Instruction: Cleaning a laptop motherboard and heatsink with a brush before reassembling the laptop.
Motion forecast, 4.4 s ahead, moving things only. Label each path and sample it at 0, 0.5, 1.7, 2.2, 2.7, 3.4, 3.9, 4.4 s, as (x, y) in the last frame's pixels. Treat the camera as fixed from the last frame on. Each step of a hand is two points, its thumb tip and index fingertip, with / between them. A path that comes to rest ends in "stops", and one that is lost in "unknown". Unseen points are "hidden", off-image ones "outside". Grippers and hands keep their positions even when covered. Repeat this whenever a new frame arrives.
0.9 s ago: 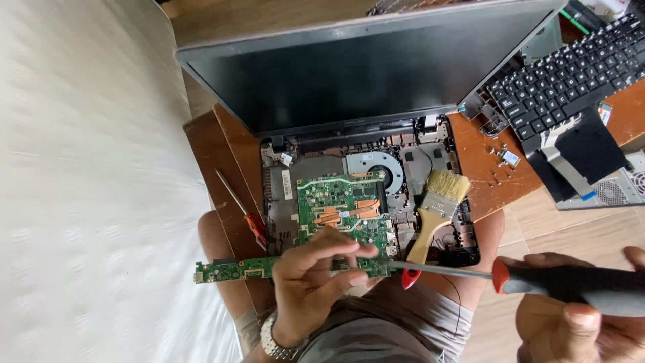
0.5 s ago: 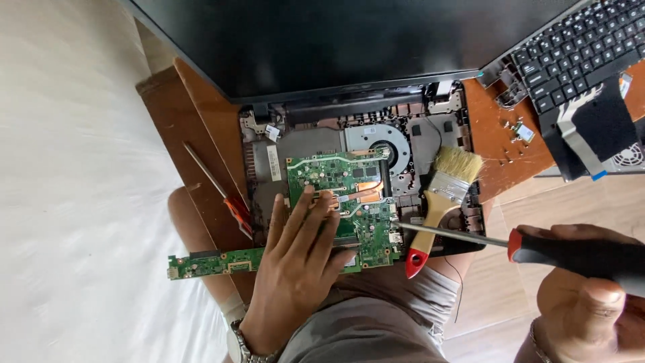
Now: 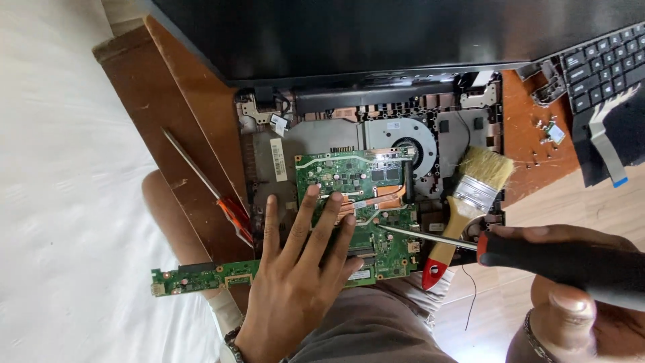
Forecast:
large screwdriver with black and red handle: (509, 253) (485, 243) (494, 252) (542, 275) (601, 310) (599, 300) (596, 277) (602, 285)
left hand: (364, 262)/(355, 213) (367, 262)/(354, 212) (367, 262)/(355, 217) (378, 269)/(367, 257) (421, 294)/(424, 287) (435, 324)/(447, 323) (425, 313)/(431, 314) (419, 303)/(428, 302)
right hand: (548, 280)/(535, 233) (505, 251)/(512, 222) (511, 262)/(515, 230) (632, 308)/(573, 271) outside/(640, 302) outside outside outside

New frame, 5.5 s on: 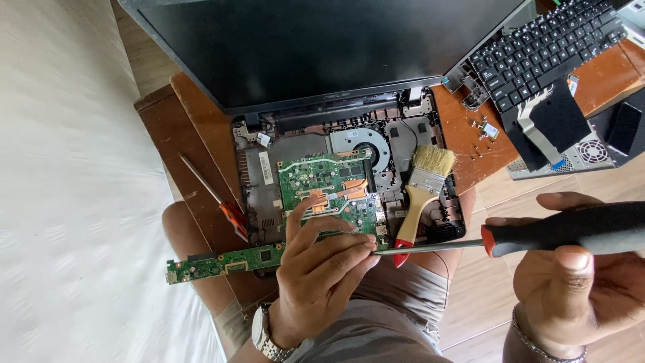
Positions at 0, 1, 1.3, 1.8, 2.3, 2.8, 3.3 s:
large screwdriver with black and red handle: (512, 239) (521, 246) (519, 222) (479, 196) (461, 189) stops
left hand: (376, 257)/(373, 251) (381, 266)/(367, 252) (358, 241)/(340, 205) (370, 250)/(352, 191) stops
right hand: (575, 248)/(584, 220) (596, 257)/(594, 234) (586, 226)/(574, 224) (513, 195)/(533, 201) (483, 188)/(508, 197) (480, 184)/(506, 191) (473, 188)/(500, 189)

